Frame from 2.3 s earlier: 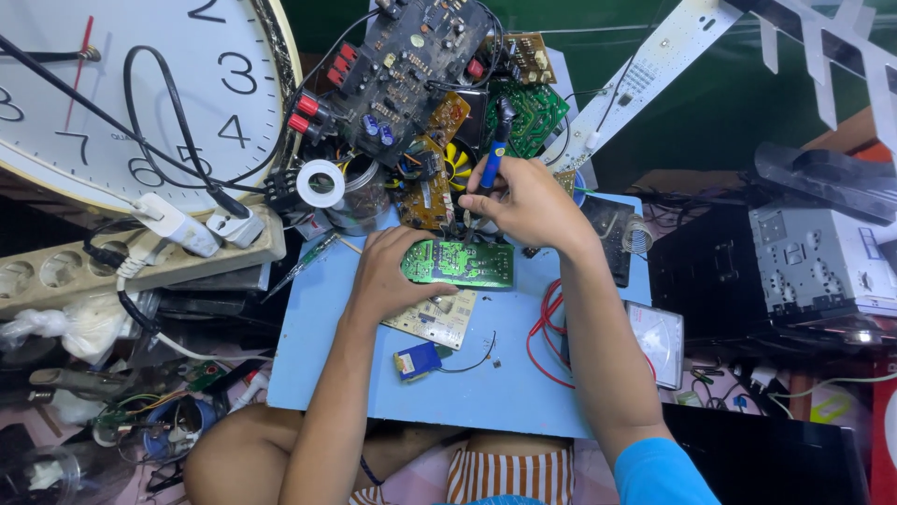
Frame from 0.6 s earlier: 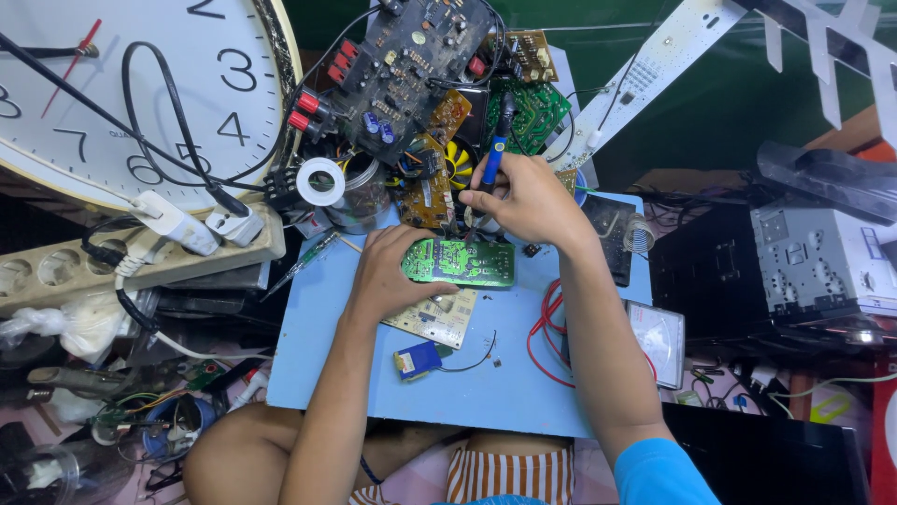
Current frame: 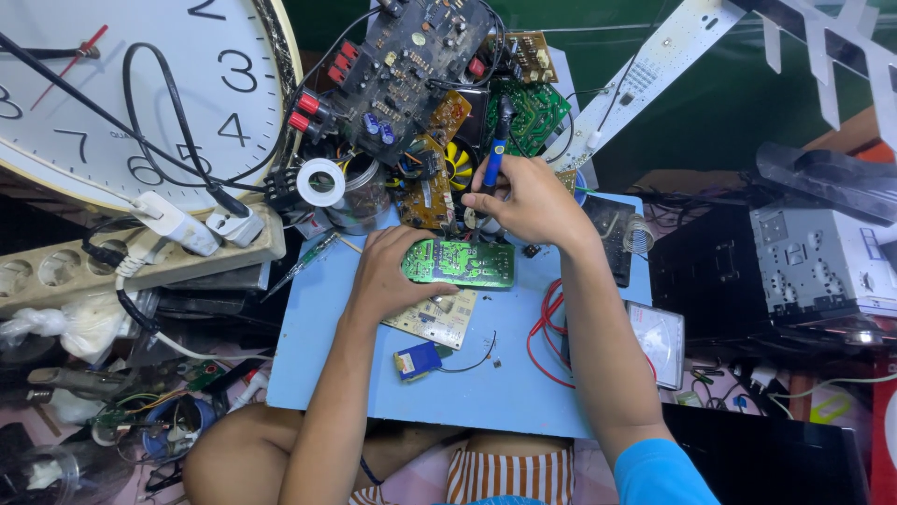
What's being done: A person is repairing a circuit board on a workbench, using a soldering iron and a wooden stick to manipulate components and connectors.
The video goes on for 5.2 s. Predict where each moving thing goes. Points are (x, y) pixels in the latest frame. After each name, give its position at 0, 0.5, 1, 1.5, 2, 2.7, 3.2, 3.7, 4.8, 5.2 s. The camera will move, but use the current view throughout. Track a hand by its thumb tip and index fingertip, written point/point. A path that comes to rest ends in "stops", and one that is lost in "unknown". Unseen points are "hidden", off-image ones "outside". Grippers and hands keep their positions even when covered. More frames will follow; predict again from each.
blue soldering iron: (493, 167) (495, 166) (496, 165) (495, 166) (491, 169) (488, 170) (484, 172) (488, 172) (482, 177) (479, 179)
right hand: (471, 202)/(477, 193) (470, 200)/(476, 191) (472, 198)/(477, 190) (470, 201)/(476, 192) (469, 205)/(475, 196) (466, 207)/(473, 197) (464, 212)/(470, 201) (469, 210)/(482, 200) (458, 214)/(469, 201) (456, 221)/(469, 205)

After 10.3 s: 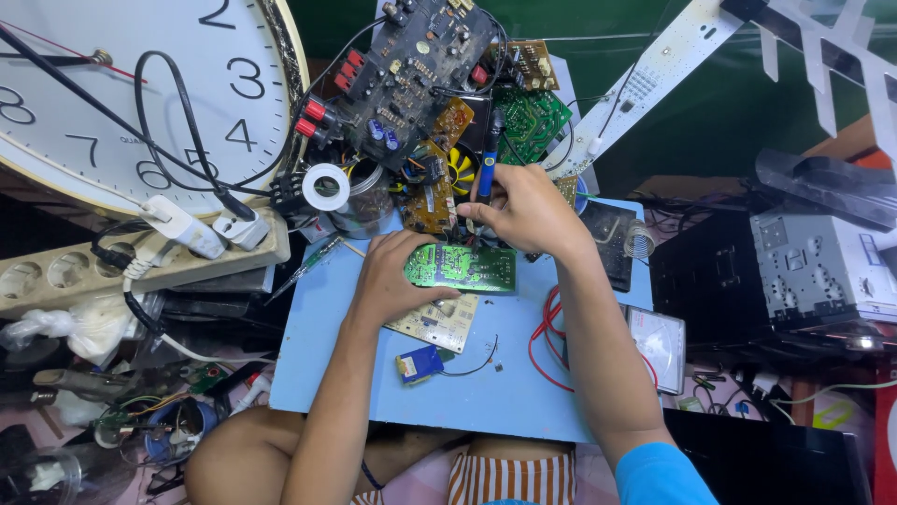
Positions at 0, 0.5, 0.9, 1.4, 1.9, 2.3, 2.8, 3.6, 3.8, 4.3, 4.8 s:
blue soldering iron: (486, 177) (485, 177) (489, 175) (488, 176) (483, 177) (477, 174) (468, 176) (477, 173) stops

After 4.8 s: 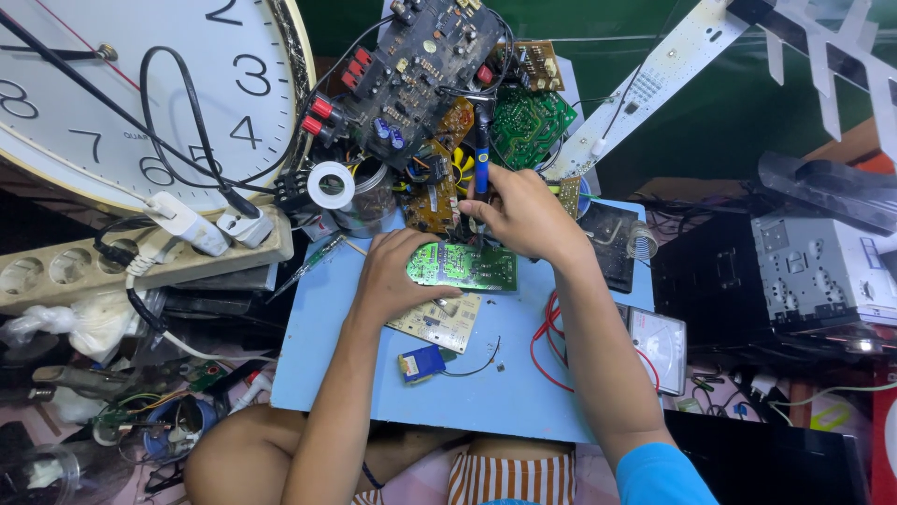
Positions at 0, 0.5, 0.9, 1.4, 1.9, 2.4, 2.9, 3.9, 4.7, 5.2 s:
blue soldering iron: (481, 173) (480, 174) (480, 172) (478, 172) (481, 173) (482, 174) (488, 168) (488, 171) (472, 179) (489, 191)
right hand: (463, 211)/(471, 207) (459, 211)/(468, 207) (463, 209)/(469, 204) (461, 209)/(470, 207) (463, 211)/(477, 211) (461, 216)/(474, 205) (467, 205)/(480, 198) (466, 213)/(477, 205) (454, 225)/(471, 208) (470, 231)/(486, 219)

